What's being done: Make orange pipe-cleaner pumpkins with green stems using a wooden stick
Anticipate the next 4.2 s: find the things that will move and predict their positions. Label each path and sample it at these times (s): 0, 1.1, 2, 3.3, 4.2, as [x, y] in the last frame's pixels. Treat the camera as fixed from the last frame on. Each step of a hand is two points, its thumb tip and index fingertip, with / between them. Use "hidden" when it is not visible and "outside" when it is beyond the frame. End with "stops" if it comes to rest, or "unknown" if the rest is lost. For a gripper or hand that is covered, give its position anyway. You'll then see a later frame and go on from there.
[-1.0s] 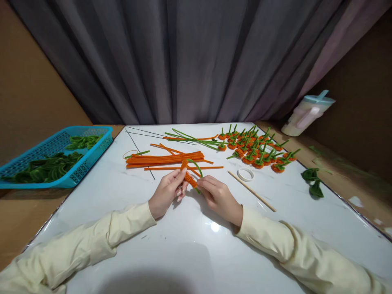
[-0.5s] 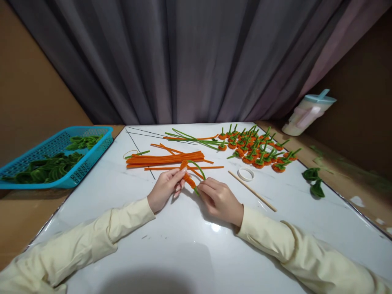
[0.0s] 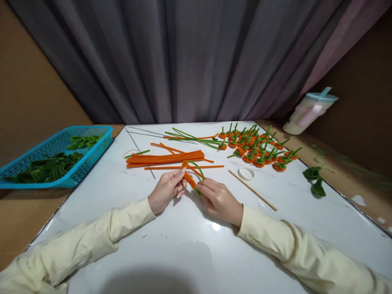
right hand: [202, 193]/[194, 193] [199, 184]/[194, 187] [193, 191]/[191, 196] [197, 188]/[191, 178] [211, 176]/[202, 181]

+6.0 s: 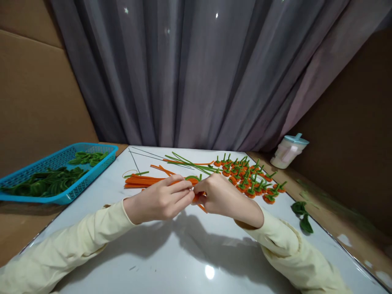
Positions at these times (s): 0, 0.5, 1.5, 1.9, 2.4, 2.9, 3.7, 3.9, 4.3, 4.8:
orange pipe-cleaner pumpkin with green stem: [196, 191] [198, 196] [191, 192] [189, 217] [190, 214] [185, 215] [182, 231] [182, 230] [177, 228] [174, 217]
left hand: [189, 196]/[193, 199] [192, 205]/[194, 211] [190, 187]/[182, 194] [188, 191]/[179, 205] [195, 214]/[192, 216] [187, 203]/[184, 209] [192, 222]/[186, 220] [193, 229]/[187, 222] [192, 222]/[185, 224] [184, 212]/[183, 214]
right hand: [202, 196]/[203, 205] [198, 211]/[200, 211] [189, 210]/[200, 203] [194, 234]/[203, 228] [195, 224]/[193, 229] [201, 216]/[194, 210] [187, 251]/[197, 246] [194, 237]/[199, 243] [196, 238]/[202, 241] [198, 235]/[203, 239]

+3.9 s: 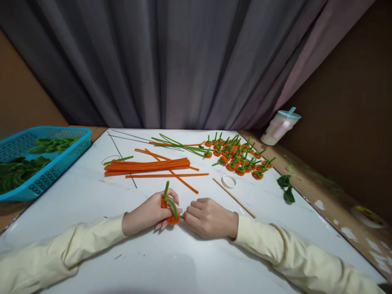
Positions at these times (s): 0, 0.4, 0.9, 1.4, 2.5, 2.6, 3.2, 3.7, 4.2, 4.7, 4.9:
orange pipe-cleaner pumpkin with green stem: [171, 213] [166, 212] [163, 201] [156, 194] [170, 203] [170, 203] [165, 205] [165, 205] [165, 205] [166, 205] [168, 203]
left hand: [183, 212]/[176, 206] [181, 206]/[174, 208] [172, 196]/[172, 197] [152, 200]/[165, 199] [165, 205]/[167, 210] [164, 205]/[167, 209] [163, 206]/[167, 214] [162, 204]/[169, 212] [163, 204]/[163, 207] [166, 205]/[162, 207] [169, 206]/[162, 205]
right hand: [184, 219]/[190, 223] [186, 220]/[193, 220] [188, 216]/[194, 218] [191, 211]/[198, 217] [167, 208]/[172, 202] [168, 208]/[172, 203] [176, 207]/[171, 209] [176, 206]/[171, 206] [177, 203]/[171, 207] [172, 205]/[171, 205] [174, 200]/[173, 203]

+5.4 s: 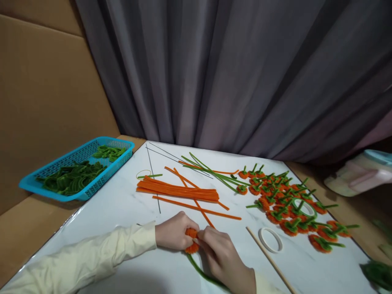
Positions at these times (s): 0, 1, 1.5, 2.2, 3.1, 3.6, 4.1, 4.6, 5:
orange pipe-cleaner pumpkin with green stem: [192, 241] [198, 222] [198, 225] [202, 219] [195, 227] [195, 222] [197, 225] [198, 233] [200, 232]
left hand: [188, 242]/[188, 244] [204, 234]/[202, 221] [204, 236]/[203, 225] [202, 224]/[200, 221] [202, 229]/[202, 224] [204, 219]/[200, 221] [207, 222]/[202, 221] [209, 228]/[201, 229] [211, 233]/[205, 232]
right hand: [203, 240]/[201, 253] [206, 227]/[206, 225] [213, 233]/[206, 232] [214, 223]/[207, 220] [209, 229]/[202, 227] [214, 228]/[207, 230] [213, 232]/[205, 223] [213, 235]/[204, 233] [215, 241]/[207, 242]

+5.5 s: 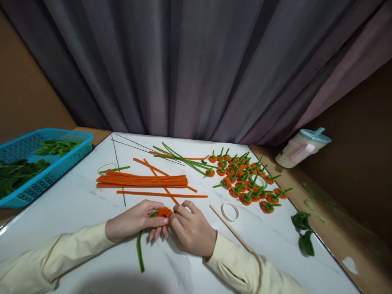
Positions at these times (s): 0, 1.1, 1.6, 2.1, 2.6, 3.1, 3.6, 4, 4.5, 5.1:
orange pipe-cleaner pumpkin with green stem: [164, 214] [174, 189] [172, 194] [171, 198] [171, 198] [172, 199] [175, 196] [174, 207] [178, 219] [174, 214]
left hand: [173, 219]/[166, 230] [177, 184]/[182, 191] [180, 198]/[183, 193] [183, 204]/[182, 197] [178, 196]/[178, 205] [179, 201]/[180, 197] [175, 185]/[181, 187] [178, 224]/[195, 200] [180, 219]/[187, 224] [179, 195]/[188, 220]
right hand: [170, 223]/[171, 228] [184, 201]/[175, 193] [191, 201]/[184, 204] [188, 208]/[184, 211] [193, 207]/[186, 210] [191, 209]/[185, 211] [195, 205]/[190, 209] [196, 209]/[189, 215] [200, 215]/[189, 222] [201, 201]/[192, 209]

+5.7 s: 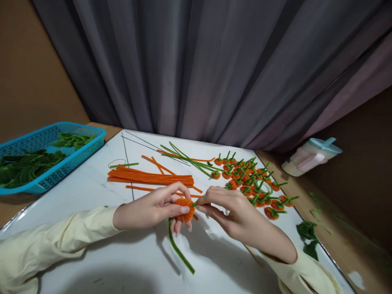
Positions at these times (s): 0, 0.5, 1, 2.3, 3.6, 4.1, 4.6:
orange pipe-cleaner pumpkin with green stem: [184, 210] [184, 201] [182, 195] [183, 205] [185, 203] [185, 197] [186, 193]
left hand: [192, 206]/[189, 205] [187, 202]/[183, 190] [188, 192]/[197, 183] [187, 212]/[200, 191] [190, 193]/[191, 212] [191, 188]/[187, 195] [192, 199]/[188, 191]
right hand: [201, 206]/[197, 214] [193, 206]/[196, 214] [195, 211]/[186, 205] [193, 206]/[190, 213] [193, 208]/[189, 215] [193, 208]/[191, 183] [191, 205]/[182, 184]

